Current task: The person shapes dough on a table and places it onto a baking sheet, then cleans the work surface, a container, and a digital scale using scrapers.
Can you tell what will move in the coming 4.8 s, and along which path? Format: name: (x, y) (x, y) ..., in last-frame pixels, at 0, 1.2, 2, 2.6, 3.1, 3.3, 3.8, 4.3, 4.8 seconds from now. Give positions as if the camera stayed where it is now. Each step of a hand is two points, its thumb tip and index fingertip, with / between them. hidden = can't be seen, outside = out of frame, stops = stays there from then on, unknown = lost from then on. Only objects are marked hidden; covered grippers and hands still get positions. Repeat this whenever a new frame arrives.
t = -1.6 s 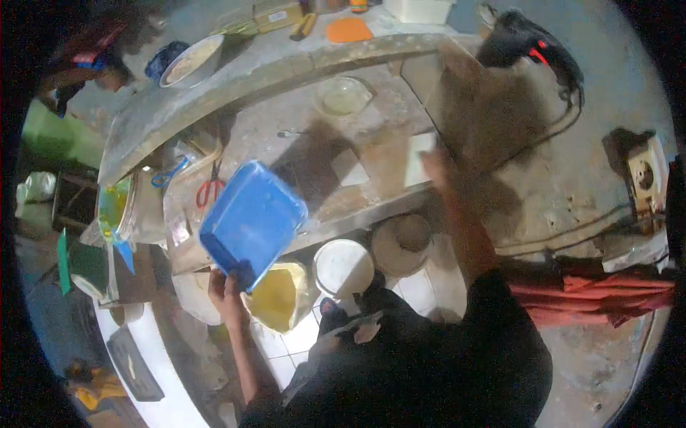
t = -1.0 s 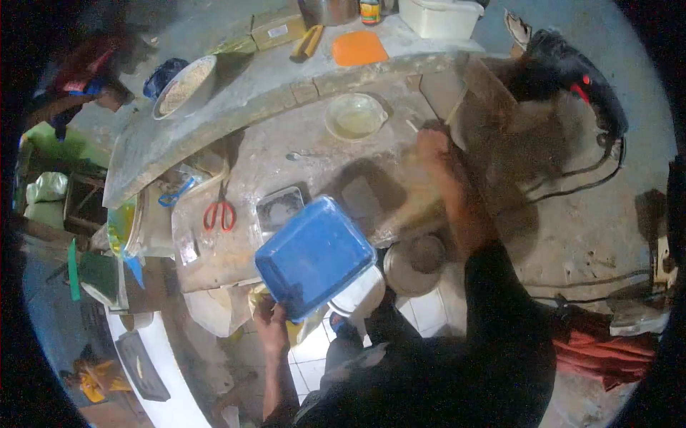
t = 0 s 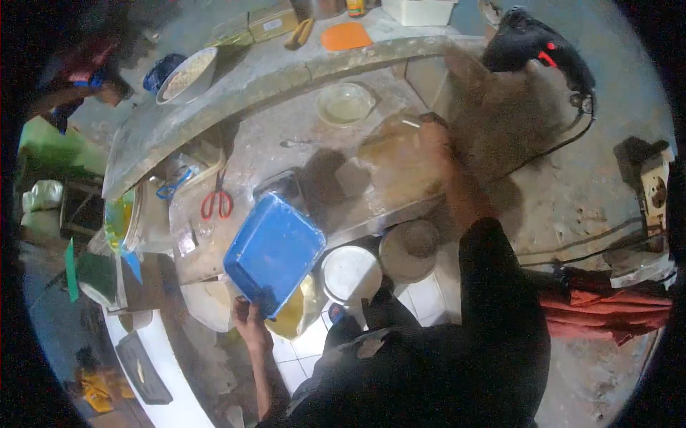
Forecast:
blue plastic tray: (274, 255) outside outside outside outside outside outside outside outside
large pale green dough scraper: (413, 124) outside outside outside outside outside outside outside outside
left hand: (256, 300)/(250, 299) outside outside outside outside outside outside outside outside
right hand: (422, 131)/(425, 131) outside outside outside outside outside outside outside outside

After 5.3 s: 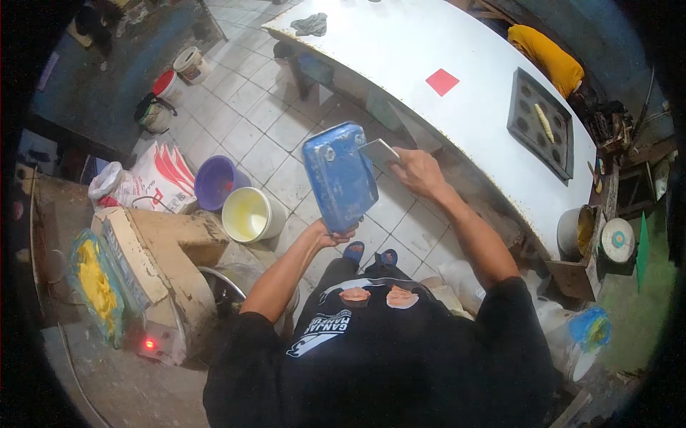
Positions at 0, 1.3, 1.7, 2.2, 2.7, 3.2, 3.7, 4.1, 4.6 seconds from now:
blue plastic tray: (340, 177) (343, 183) (335, 183) (333, 173) (323, 153) (335, 170) (333, 158) (340, 163) (360, 179)
large pale green dough scraper: (379, 153) (344, 161) (351, 144) (325, 165) (344, 194) (359, 161) (344, 174) (337, 196) (366, 160)
left hand: (351, 213)/(357, 220) (363, 217)/(362, 223) (351, 218)/(352, 223) (359, 206)/(359, 209) (350, 187)/(363, 187) (354, 203)/(361, 212) (354, 191)/(355, 197) (356, 214)/(357, 218) (360, 208)/(360, 209)
right hand: (393, 164)/(392, 157) (360, 172)/(350, 158) (354, 165)/(348, 154) (340, 182)/(339, 173) (342, 187)/(339, 186) (371, 166)/(366, 160) (362, 190)/(356, 181) (353, 203)/(342, 192) (381, 180)/(377, 167)

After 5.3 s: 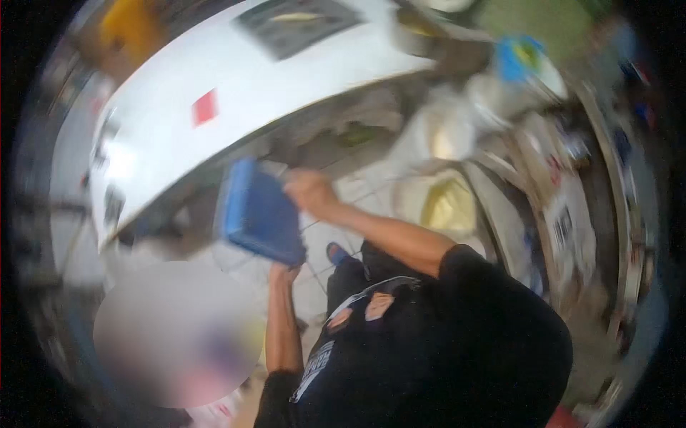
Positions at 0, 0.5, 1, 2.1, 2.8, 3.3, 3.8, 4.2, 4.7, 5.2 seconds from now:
blue plastic tray: (260, 212) (361, 159) (496, 182) (586, 262) (569, 272) (561, 302) stops
large pale green dough scraper: (347, 209) (435, 185) (561, 312) (568, 310) hidden hidden (603, 271) (586, 232) (586, 240) (585, 247)
translucent plastic bowl: hidden (587, 250) (587, 250) (587, 250) (587, 250) (587, 250) (595, 234) (567, 232) (559, 225) (547, 224)
left hand: (293, 235)/(297, 235) (390, 201)/(391, 204) (500, 212)/(499, 212) (591, 261)/(592, 255) (582, 267)/(580, 255) (590, 258)/(587, 246) (589, 232)/(587, 226) (559, 235)/(554, 220) (550, 230)/(543, 217) (539, 233)/(529, 216)
right hand: (292, 191)/(292, 187) (442, 200)/(440, 188) (566, 304)/(564, 308) (561, 319)/(566, 319) (564, 326)/(563, 328) (546, 346)/(545, 348) (600, 280)/(598, 280) (584, 243)/(582, 244) (586, 247)/(585, 248) (589, 239)/(590, 238)

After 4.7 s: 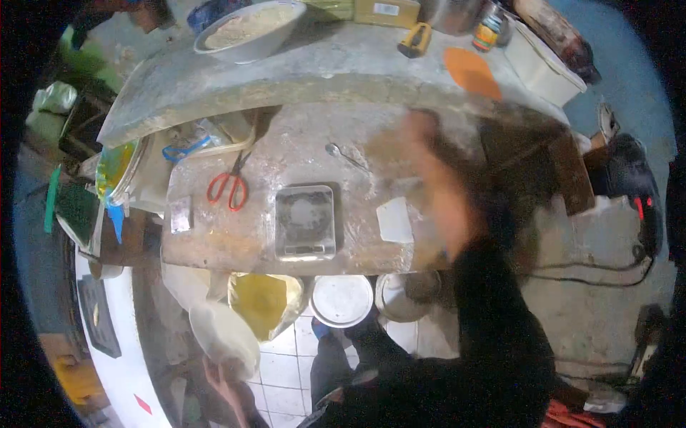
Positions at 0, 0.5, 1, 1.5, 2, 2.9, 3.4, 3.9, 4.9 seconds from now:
large pale green dough scraper: (390, 135) (410, 130) (426, 127) (347, 121) (348, 118) (280, 143) (411, 128) (362, 128) (323, 112)
translucent plastic bowl: (224, 339) (209, 366) (209, 375) (205, 354) (205, 363) (206, 368) (201, 376) (202, 377) (208, 370)
left hand: (222, 360)/(213, 347) (214, 385)/(201, 372) (215, 387)/(202, 374) (212, 374)/(202, 365) (212, 381)/(201, 369) (218, 386)/(205, 371) (213, 391)/(202, 376) (210, 385)/(199, 371) (215, 383)/(207, 369)
right hand: (407, 132)/(409, 133) (397, 120)/(400, 113) (414, 120)/(416, 113) (358, 121)/(362, 103) (339, 110)/(349, 102) (274, 139)/(281, 126) (389, 116)/(396, 106) (350, 128)/(359, 121) (310, 107)/(314, 92)

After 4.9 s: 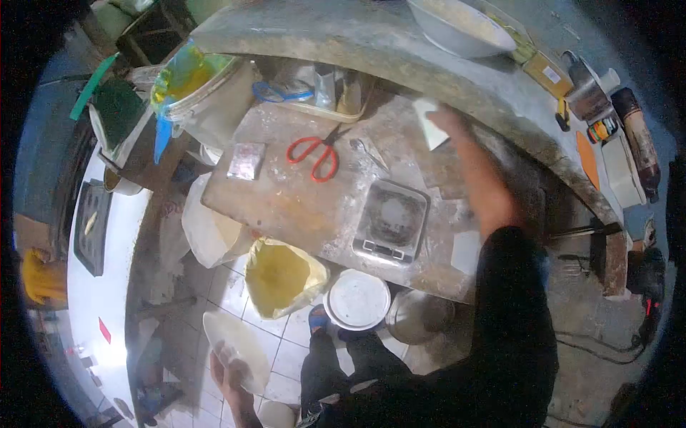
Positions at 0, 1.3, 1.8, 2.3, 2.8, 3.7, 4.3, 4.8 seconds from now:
large pale green dough scraper: (432, 122) (386, 141) (457, 163) (456, 184) (461, 192) (502, 327) (464, 234) (432, 267)
translucent plastic bowl: (236, 351) (251, 350) (251, 367) (265, 343) (370, 264) (510, 177) stops
small white trapezoid scraper: (465, 253) (465, 253) (465, 253) (465, 253) (465, 253) (471, 251) (399, 266) (470, 210)
left hand: (234, 364)/(223, 344) (240, 366)/(227, 343) (247, 365)/(235, 337) (246, 358)/(234, 331) (337, 295)/(331, 262) (466, 270)/(466, 233) (396, 276)/(396, 255) (463, 199)/(460, 176)
right hand: (423, 113)/(430, 99) (391, 136)/(394, 124) (443, 159)/(444, 150) (467, 182)/(476, 176) (465, 190)/(477, 183) (497, 335)/(501, 327) (468, 254)/(468, 253) (449, 281)/(449, 282)

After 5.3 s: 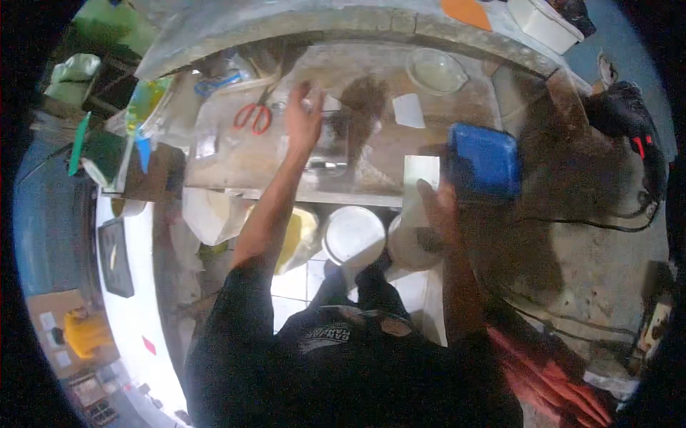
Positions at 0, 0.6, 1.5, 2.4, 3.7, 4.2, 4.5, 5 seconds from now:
large pale green dough scraper: (421, 184) (354, 148) (380, 165) hidden (404, 172) stops
silver digital scale: (326, 144) (322, 140) (246, 212) (233, 242) (249, 220) (264, 220) (275, 217) (283, 212)
small tan board: hidden hidden (339, 155) (327, 138) (271, 221) (284, 210) (296, 198) hidden
left hand: (323, 95)/(310, 88) (296, 134)/(301, 139) (218, 222)/(234, 210) (207, 260)/(220, 244) (214, 237)/(231, 222) (226, 237)/(244, 222) (232, 234)/(249, 222) (240, 223)/(252, 208)
right hand: (418, 182)/(424, 178) (363, 140)/(355, 140) (380, 155)/(391, 150) (340, 142)/(351, 121) (282, 221)/(279, 212) (290, 229)/(286, 210) (305, 207)/(288, 207) (302, 203)/(301, 196)

